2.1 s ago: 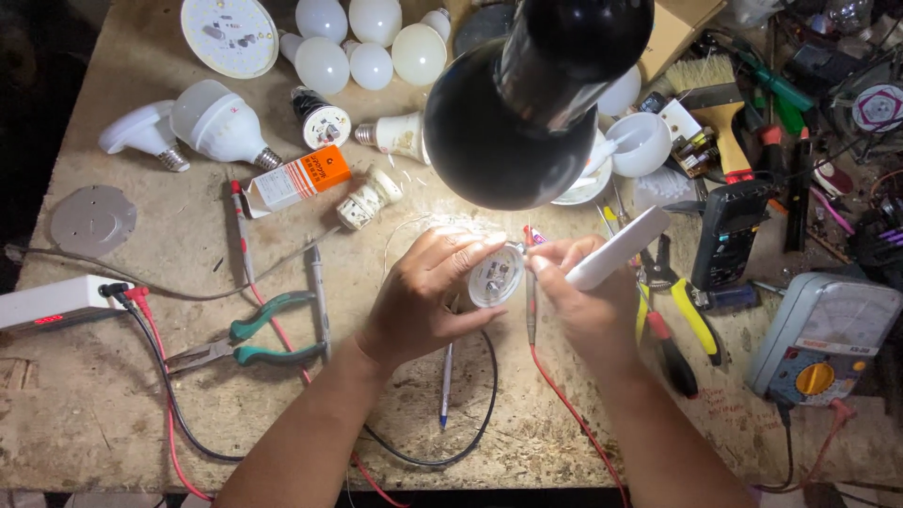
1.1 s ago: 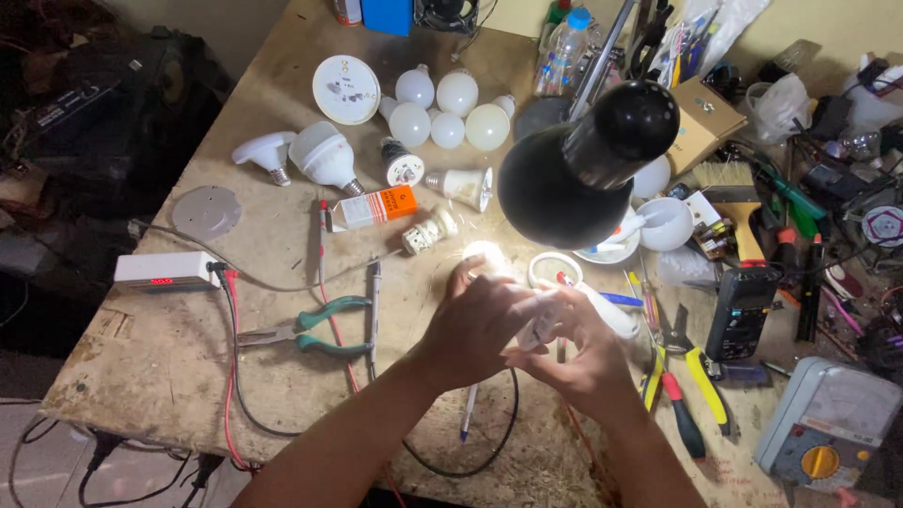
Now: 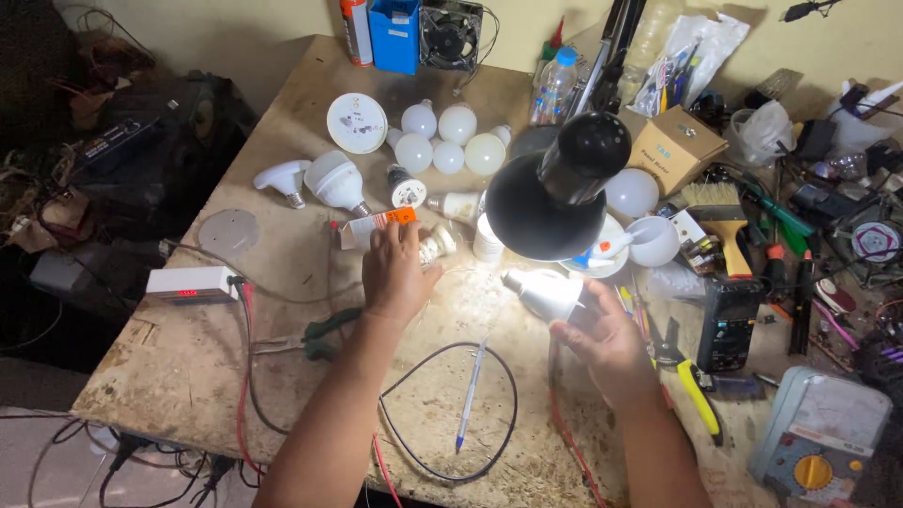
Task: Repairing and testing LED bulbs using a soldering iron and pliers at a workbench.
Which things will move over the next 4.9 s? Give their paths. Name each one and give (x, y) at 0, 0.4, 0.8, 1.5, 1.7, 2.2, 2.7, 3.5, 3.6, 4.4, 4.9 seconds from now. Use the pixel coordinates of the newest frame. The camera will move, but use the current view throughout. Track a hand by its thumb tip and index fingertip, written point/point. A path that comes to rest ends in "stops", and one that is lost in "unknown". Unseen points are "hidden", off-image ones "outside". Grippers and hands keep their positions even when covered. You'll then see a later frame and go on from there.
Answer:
white LED bulb body with screw base: (547, 294) (524, 303) (514, 307) (511, 312) (511, 315) (507, 321) (500, 323) (490, 320) (497, 319) (507, 316) (508, 313)
beige corded bulb socket: (433, 246) (458, 271) (474, 292) (460, 297) (460, 298) (471, 312) (464, 314) (465, 312) (468, 312) (475, 309) (475, 307)
left hand: (438, 269)/(422, 234) (452, 291)/(458, 257) (467, 312)/(475, 282) (460, 321)/(468, 286) (460, 322)/(468, 288) (462, 310)/(478, 297) (458, 311)/(471, 303) (456, 309)/(479, 300) (463, 306)/(485, 297) (471, 293)/(483, 290) (473, 292)/(481, 293)
right hand: (561, 326)/(584, 276) (531, 344)/(558, 287) (514, 341)/(538, 284) (519, 336)/(534, 286) (521, 332)/(535, 288) (510, 343)/(527, 294) (504, 359)/(522, 293) (492, 352)/(513, 297) (499, 336)/(516, 308) (509, 344)/(535, 285) (518, 333)/(532, 288)

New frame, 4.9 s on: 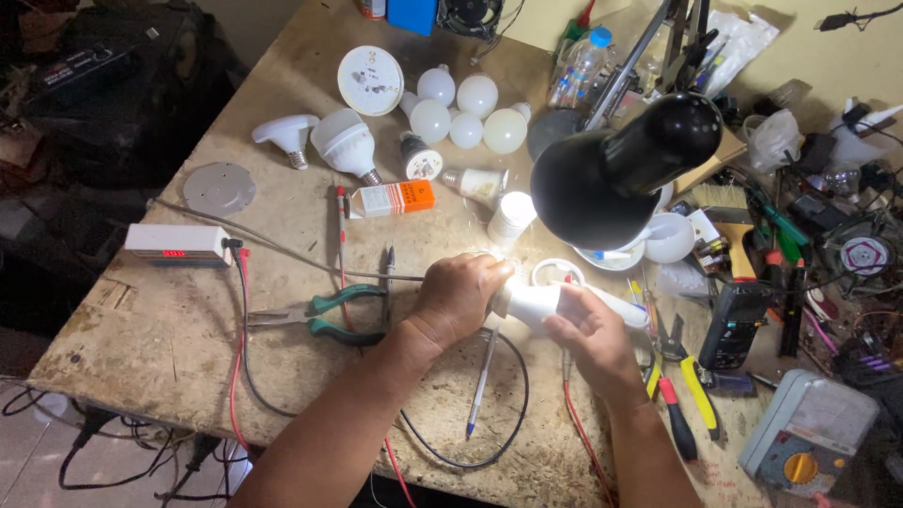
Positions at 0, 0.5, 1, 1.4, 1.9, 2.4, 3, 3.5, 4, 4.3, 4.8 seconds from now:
white LED bulb body with screw base: (533, 303) (531, 309) (525, 295) (493, 259) (416, 166) (428, 173) (523, 306) (529, 308) (450, 195) (417, 147) (454, 168)
beige corded bulb socket: (498, 295) (499, 299) (492, 284) (458, 263) (410, 202) (416, 207) (491, 294) (496, 296) (422, 216) (407, 184) (430, 200)
left hand: (494, 279)/(503, 281) (500, 282)/(499, 287) (487, 296)/(496, 274) (462, 281)/(457, 260) (443, 208)/(420, 208) (451, 214)/(429, 211) (497, 317)/(511, 284) (490, 306)/(520, 279) (439, 240)/(423, 216) (425, 199)/(400, 169) (448, 216)/(424, 180)
right hand: (546, 325)/(557, 279) (518, 329)/(572, 273) (520, 335)/(580, 261) (543, 337)/(596, 266) (553, 322)/(584, 270) (554, 322)/(580, 271) (528, 353)/(568, 280) (531, 353)/(562, 292) (551, 324)/(573, 273) (549, 320)/(561, 281) (546, 321)/(551, 294)

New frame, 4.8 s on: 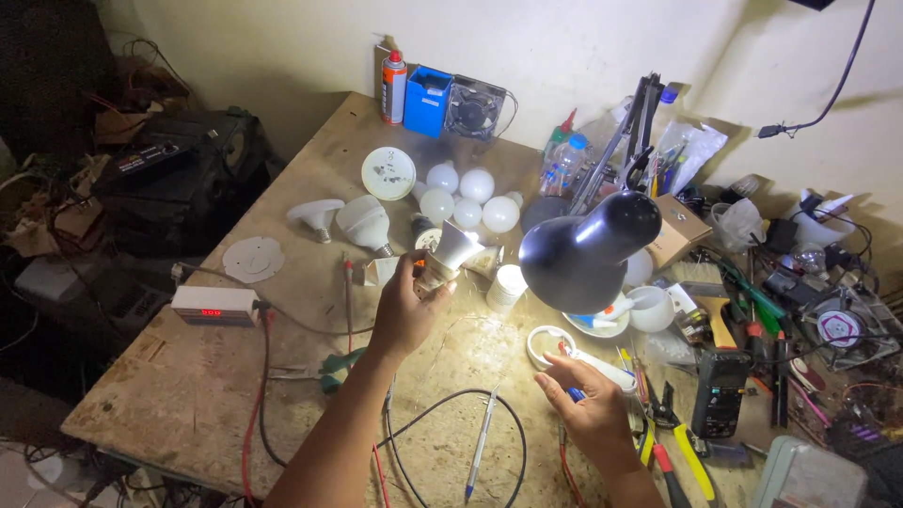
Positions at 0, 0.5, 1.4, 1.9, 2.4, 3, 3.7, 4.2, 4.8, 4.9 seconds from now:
white LED bulb body with screw base: (456, 246) (450, 243) (450, 244) (453, 246) (450, 244) (432, 229) (422, 227) (429, 232) (525, 365) (526, 367)
beige corded bulb socket: (435, 272) (430, 271) (430, 272) (431, 272) (431, 270) (419, 261) (416, 260) (421, 262) (497, 354) (497, 355)
left hand: (450, 286)/(430, 255) (448, 283)/(426, 256) (449, 285)/(426, 258) (450, 287)/(429, 255) (449, 285)/(426, 255) (439, 272)/(412, 244) (436, 267)/(410, 249) (438, 275)/(412, 248) (478, 367)/(506, 339) (482, 368)/(510, 340)
right hand: (539, 383)/(543, 358) (535, 384)/(539, 361) (534, 385)/(537, 363) (534, 384)/(536, 363) (534, 385)/(536, 364) (536, 386)/(538, 366) (535, 386)/(536, 366) (535, 385)/(537, 364) (519, 388)/(543, 369) (510, 385)/(539, 370)

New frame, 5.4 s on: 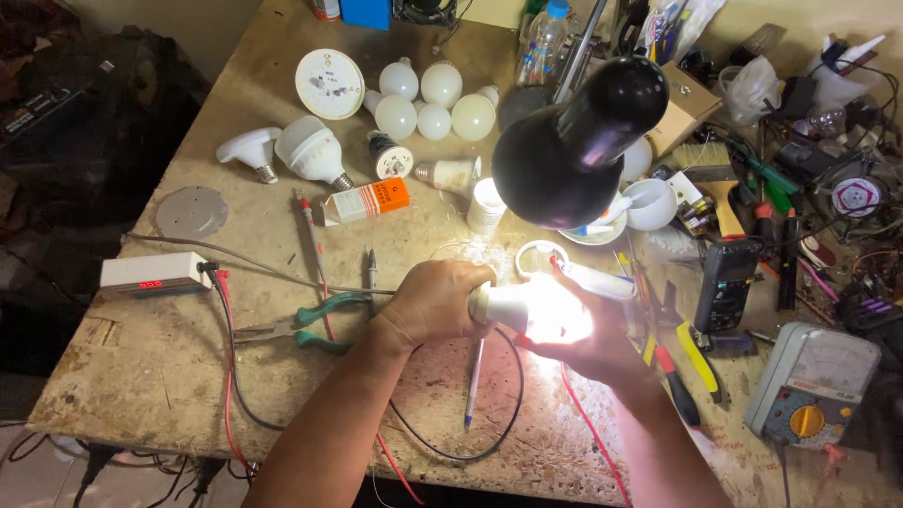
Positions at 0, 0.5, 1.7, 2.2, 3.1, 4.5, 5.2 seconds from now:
white LED bulb body with screw base: (509, 306) (513, 305) (511, 310) (518, 298) (304, 189) (507, 297) (514, 297)
beige corded bulb socket: (477, 302) (478, 300) (467, 310) (426, 256) (413, 265) stops
white bulb diffuser dome: (649, 205) (649, 205) (649, 205) (649, 205) (649, 205) (661, 205) (561, 301)
left hand: (487, 324)/(491, 290) (491, 324)/(501, 286) (487, 346)/(484, 307) (448, 284)/(430, 220) (352, 183)/(310, 167) (528, 340)/(525, 271) (539, 335)/(534, 274)
right hand: (522, 341)/(544, 280) (516, 351)/(527, 271) (535, 336)/(518, 300) (520, 337)/(535, 267) (679, 250)/(667, 241) (635, 225)/(682, 184) (544, 338)/(550, 269)

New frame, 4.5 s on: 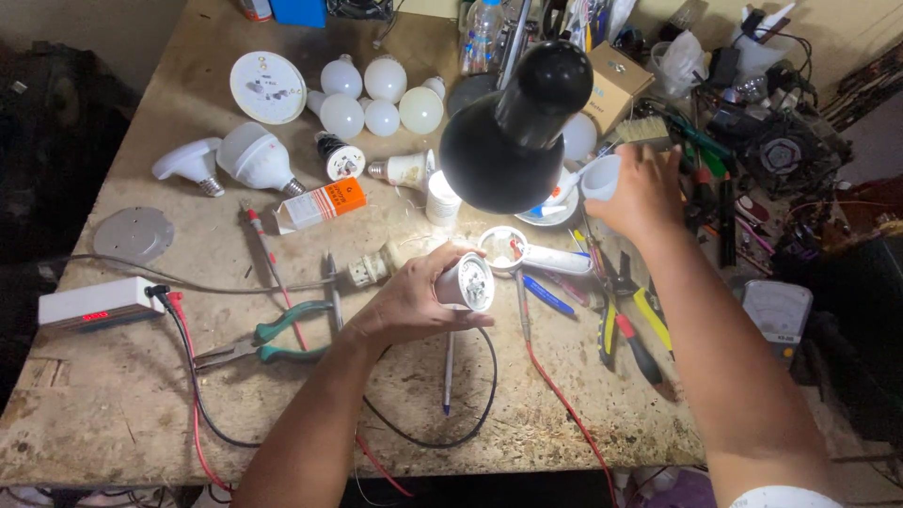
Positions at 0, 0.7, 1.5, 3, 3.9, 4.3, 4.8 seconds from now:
white LED bulb body with screw base: (466, 284) (472, 283) (494, 289) (458, 258) (439, 255) stops
white bulb diffuser dome: (604, 179) (518, 280) (525, 280) (483, 239) (452, 232) stops
small white glue bottle: (563, 189) (563, 189) (563, 189) (596, 180) (615, 299) (600, 247) (604, 260)
left hand: (489, 323)/(481, 256) (500, 317)/(490, 258) (513, 326)/(497, 255) (483, 269)/(448, 229) (456, 270)/(423, 230) (456, 269)/(431, 235) (454, 267)/(428, 225)
right hand: (583, 201)/(621, 157) (506, 319)/(506, 252) (513, 267)/(508, 258) (592, 174)/(606, 174) (593, 306)/(600, 288) (591, 257)/(596, 241) (595, 267)/(597, 253)

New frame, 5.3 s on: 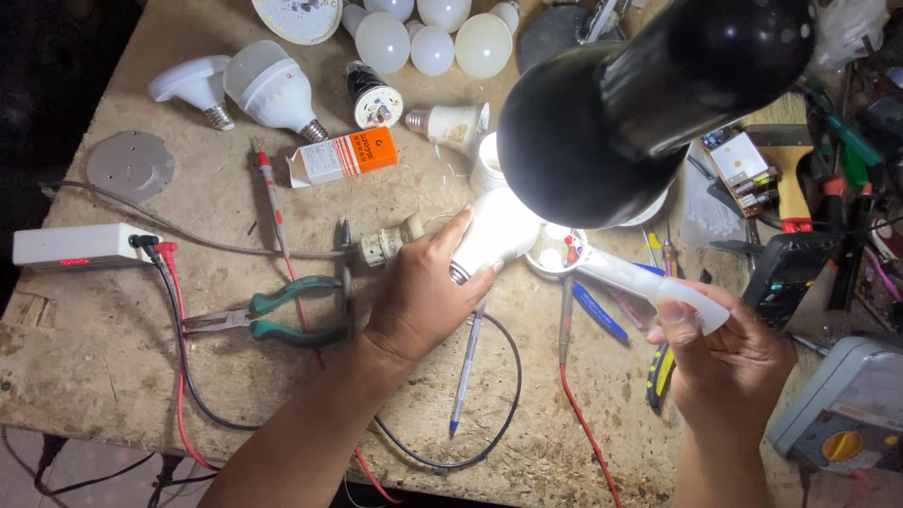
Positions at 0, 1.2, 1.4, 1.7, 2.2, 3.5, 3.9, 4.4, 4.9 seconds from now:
white LED bulb body with screw base: (480, 250) (479, 248) (477, 249) (476, 249) (477, 250) (466, 262) stops
small white glue bottle: (684, 303) (683, 303) (683, 304) (684, 304) (690, 300) (475, 381) (464, 374) (467, 387) (467, 389)
blue-handled cutters: (598, 310) (598, 310) (598, 310) (598, 310) (598, 310) (590, 300) (682, 305) (613, 376) (604, 376)
left hand: (491, 266)/(468, 209) (492, 266)/(469, 210) (492, 267)/(469, 209) (492, 266)/(469, 210) (490, 270)/(467, 215) (476, 387)/(487, 356) (487, 374)/(496, 348) (490, 383)/(500, 366) (489, 387)/(500, 371)
right hand: (670, 305)/(675, 289) (668, 306)/(675, 289) (667, 306)/(671, 290) (670, 305)/(673, 289) (678, 304)/(683, 287) (593, 320)/(606, 313) (710, 317)/(700, 333) (639, 387)/(640, 413) (620, 385)/(634, 411)

